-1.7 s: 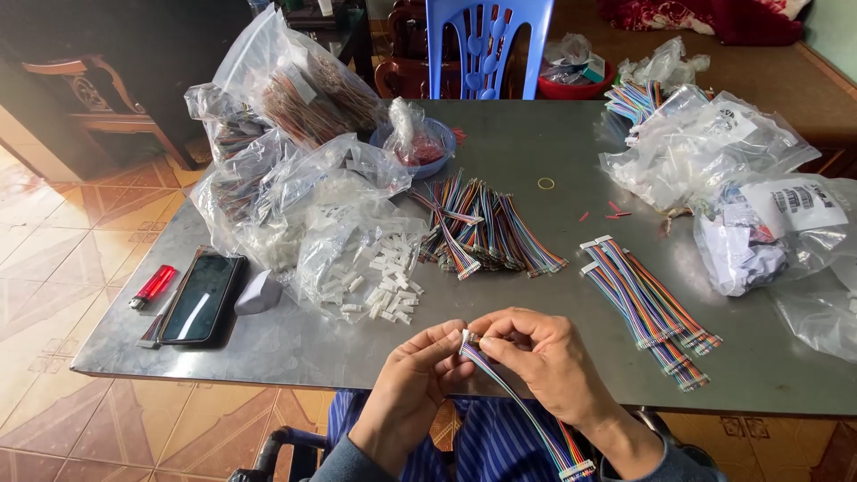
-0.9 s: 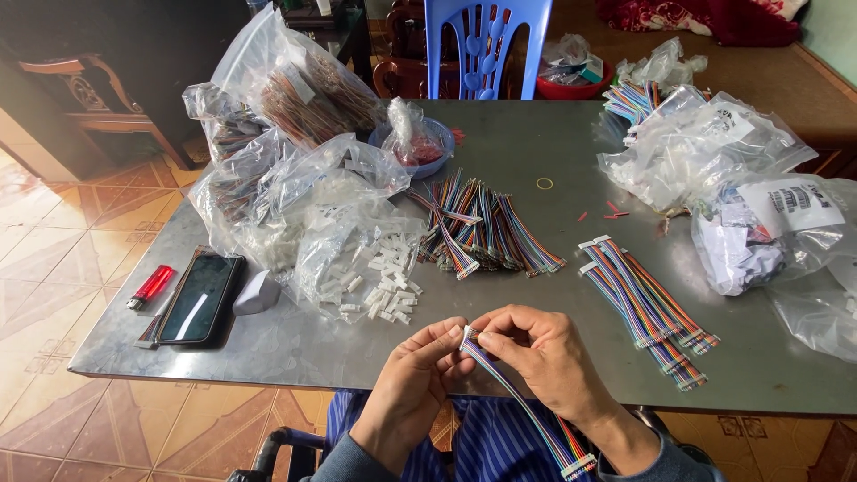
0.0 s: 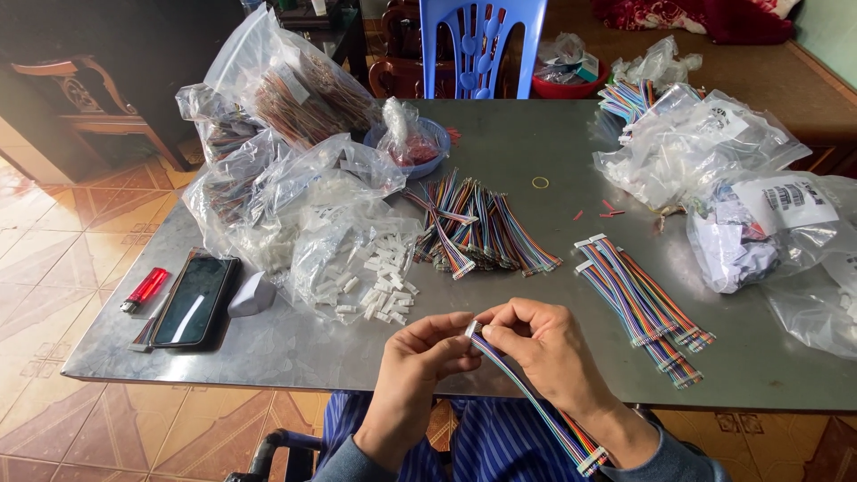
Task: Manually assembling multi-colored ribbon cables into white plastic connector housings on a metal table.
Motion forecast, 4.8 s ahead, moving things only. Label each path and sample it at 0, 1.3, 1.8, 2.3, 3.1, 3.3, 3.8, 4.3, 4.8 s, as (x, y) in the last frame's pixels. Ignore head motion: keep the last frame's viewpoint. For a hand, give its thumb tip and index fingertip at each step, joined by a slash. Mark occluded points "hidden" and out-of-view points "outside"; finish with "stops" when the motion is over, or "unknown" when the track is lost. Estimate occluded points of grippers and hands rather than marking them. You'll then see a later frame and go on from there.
rainbow ribbon cable: (536, 399) (515, 351) (522, 360) (512, 354) (473, 331) (473, 326) (499, 360) (527, 354) (558, 340)
left hand: (471, 340)/(475, 320) (472, 328)/(473, 312) (471, 327)/(471, 311) (470, 328)/(472, 312) (471, 327)/(471, 339) (467, 323)/(464, 335) (456, 310)/(450, 343) (446, 304)/(458, 318) (465, 320)/(469, 328)
right hand: (487, 329)/(489, 347) (486, 319)/(484, 331) (486, 323)/(493, 330) (480, 326)/(482, 334) (479, 332)/(477, 343) (476, 327)/(473, 338) (470, 331)/(481, 352) (495, 316)/(502, 336) (551, 260)/(538, 258)

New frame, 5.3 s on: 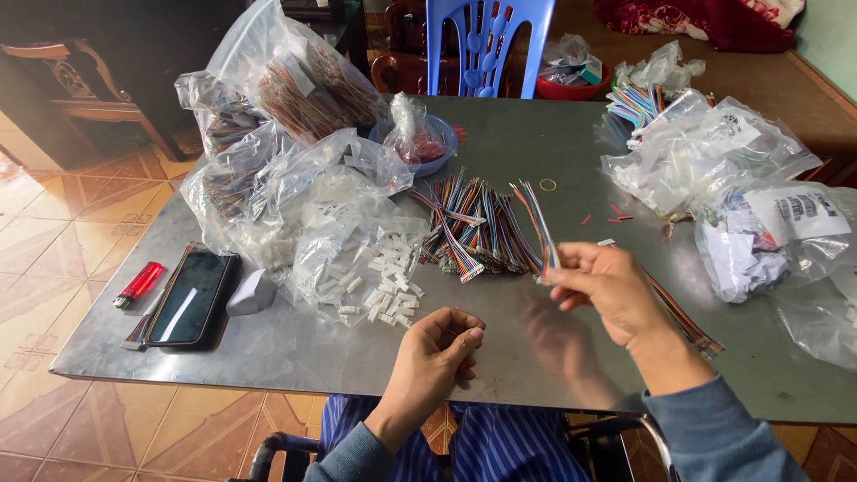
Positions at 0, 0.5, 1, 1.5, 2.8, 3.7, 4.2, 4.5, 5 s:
rainbow ribbon cable: (599, 336) (626, 324) stops
rainbow ribbon cable: (541, 230) (501, 275) (544, 306) (495, 293) (508, 340) (528, 413) (539, 380) (541, 375) (534, 364)
white plastic connector housing: hidden hidden hidden hidden hidden hidden hidden (390, 319) (424, 322)
left hand: (477, 329)/(481, 339) (487, 339)/(490, 346) (484, 353)/(486, 353) (489, 357)/(484, 366) (496, 410)/(487, 419) (479, 356)/(471, 369) (464, 352)/(451, 329) (403, 324)/(409, 320) (461, 335)/(475, 329)
right hand: (545, 276)/(541, 259) (489, 334)/(494, 334) (505, 310)/(502, 340) (482, 349)/(483, 354) (489, 339)/(487, 337) (470, 378)/(485, 387) (492, 346)/(497, 360) (494, 335)/(500, 352) (495, 335)/(510, 353)

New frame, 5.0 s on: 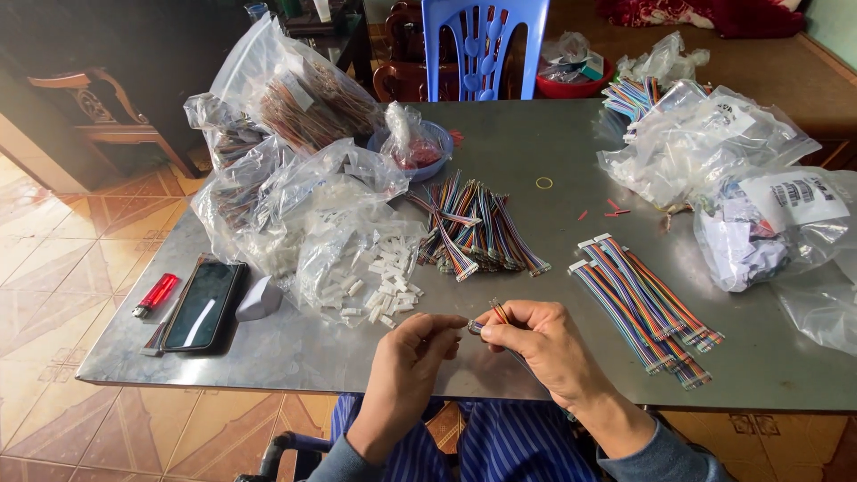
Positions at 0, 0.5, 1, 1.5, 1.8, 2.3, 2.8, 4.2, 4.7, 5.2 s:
rainbow ribbon cable: (520, 356) (501, 321) (490, 325) (492, 325) (492, 324) (488, 326) (496, 326) (491, 328) (495, 317) (486, 305)
white plastic connector housing: (418, 321) (456, 324) (461, 321) (464, 324) (465, 327) (466, 327) (469, 328) (472, 318) (474, 245) (475, 235)
left hand: (453, 332)/(467, 326) (457, 323)/(463, 320) (454, 319)/(467, 304) (458, 320)/(471, 306) (459, 331)/(471, 309) (458, 330)/(469, 311) (462, 329)/(473, 311) (468, 323)/(472, 342) (508, 374)/(502, 381) (490, 368)/(481, 378)
right hand: (485, 331)/(500, 347) (488, 330)/(496, 349) (479, 332)/(487, 351) (479, 332)/(492, 352) (481, 335)/(498, 353) (473, 334)/(480, 350) (474, 339)/(495, 356) (475, 332)/(474, 349) (501, 301)/(482, 307) (481, 345)/(479, 346)

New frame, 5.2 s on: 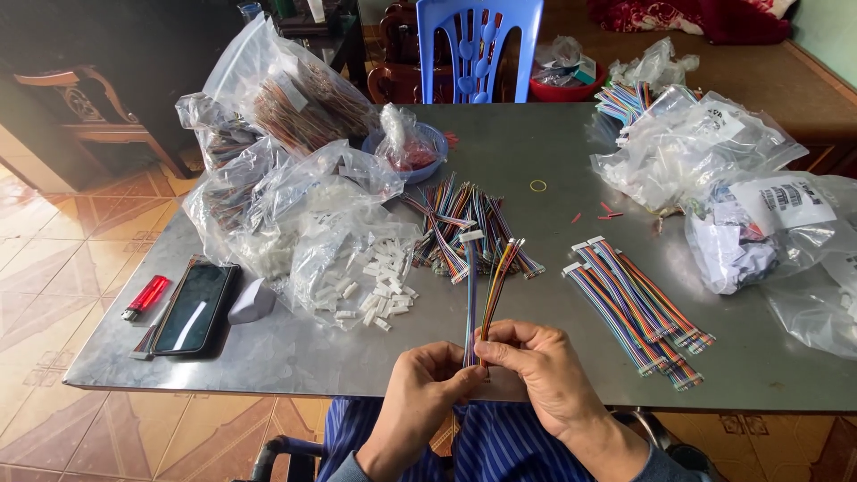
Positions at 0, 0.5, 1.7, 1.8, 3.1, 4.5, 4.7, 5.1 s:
rainbow ribbon cable: (482, 305) (492, 344) (504, 402) (511, 396) (531, 409) (529, 399) (525, 397) (474, 350)
white plastic connector housing: (471, 236) (488, 273) hidden hidden (464, 339) (465, 335) stops
left hand: (486, 368)/(477, 379) (499, 413)/(485, 419) (463, 339)/(465, 352) (457, 343)/(463, 325) (459, 339)/(466, 331) (467, 339)/(466, 328) (459, 332)/(467, 326) (466, 334)/(469, 347)
right hand: (477, 346)/(475, 347) (499, 311)/(497, 304) (465, 345)/(467, 358) (473, 337)/(473, 349) stops

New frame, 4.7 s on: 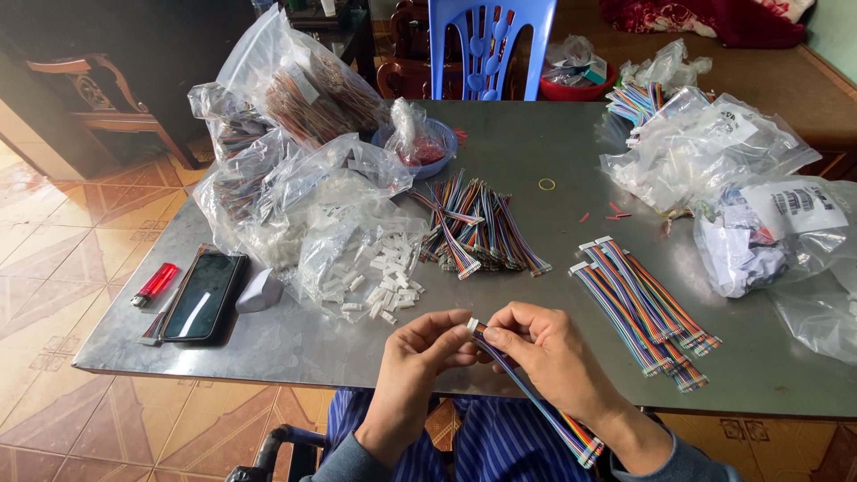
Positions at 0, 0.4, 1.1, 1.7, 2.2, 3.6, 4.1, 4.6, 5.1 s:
rainbow ribbon cable: (533, 392) (482, 344) (513, 380) (615, 316) stops
rainbow ribbon cable: (451, 241) (451, 241) (451, 241) (453, 240) (467, 273) (499, 318) (507, 316) (508, 344) (501, 398)
white plastic connector housing: (473, 325) (472, 326) (458, 320) (527, 289) (578, 267) stops
left hand: (465, 327)/(473, 321) (472, 329)/(475, 343) (460, 313)/(456, 347) (467, 315)/(466, 312) (468, 300)/(493, 314) (481, 354)/(462, 305) (483, 370)/(460, 303) (488, 404)/(465, 334) (479, 349)/(470, 341)
right hand: (485, 331)/(485, 349) (482, 334)/(481, 346) (476, 346)/(492, 371) (486, 260)/(501, 262) (485, 316)/(484, 312) (471, 348)/(472, 351) (480, 340)/(488, 340) (493, 321)/(499, 323) (469, 352)/(485, 366)

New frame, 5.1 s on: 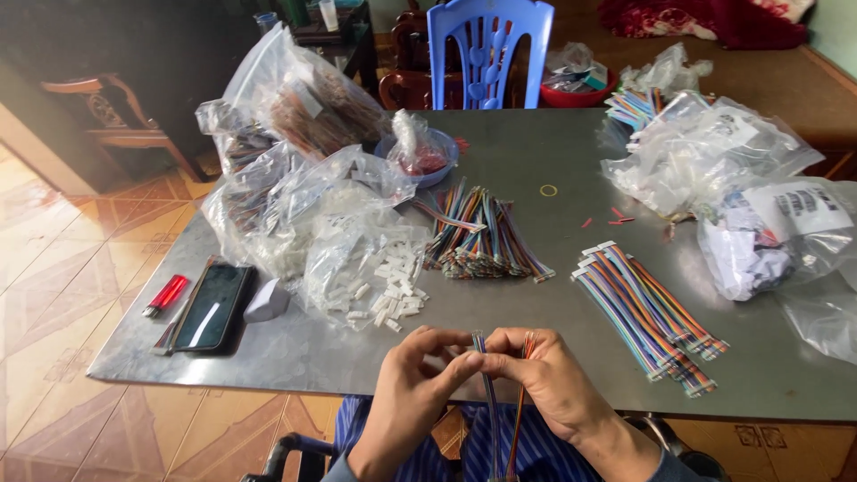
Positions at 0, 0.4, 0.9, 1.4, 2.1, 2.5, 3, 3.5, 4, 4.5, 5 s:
rainbow ribbon cable: (503, 404) (521, 412) (538, 384) (520, 353) (501, 341) (501, 338) (499, 340) (500, 343) (499, 340) (489, 339) (497, 330)
white plastic connector housing: hidden hidden (392, 324) (422, 328) (468, 333) (474, 337) (473, 339) (473, 338) (480, 337) (474, 330) (481, 322)
left hand: (482, 356)/(474, 347) (472, 353)/(465, 367) (409, 334)/(407, 322) (427, 332)/(426, 327) (466, 332)/(470, 322) (470, 336)/(478, 326) (471, 344)/(477, 328) (467, 343)/(476, 328) (472, 343)/(483, 331) (472, 329)/(473, 346) (478, 322)/(482, 340)
right hand: (473, 359)/(489, 372) (472, 372)/(481, 382) (494, 345)/(501, 359) (489, 339)/(496, 355) (482, 344)/(483, 355) (488, 345)/(497, 365) (483, 348)/(491, 364) (481, 354)/(489, 364) (483, 347)/(482, 360) (478, 344)/(478, 365) (481, 335)/(482, 352)

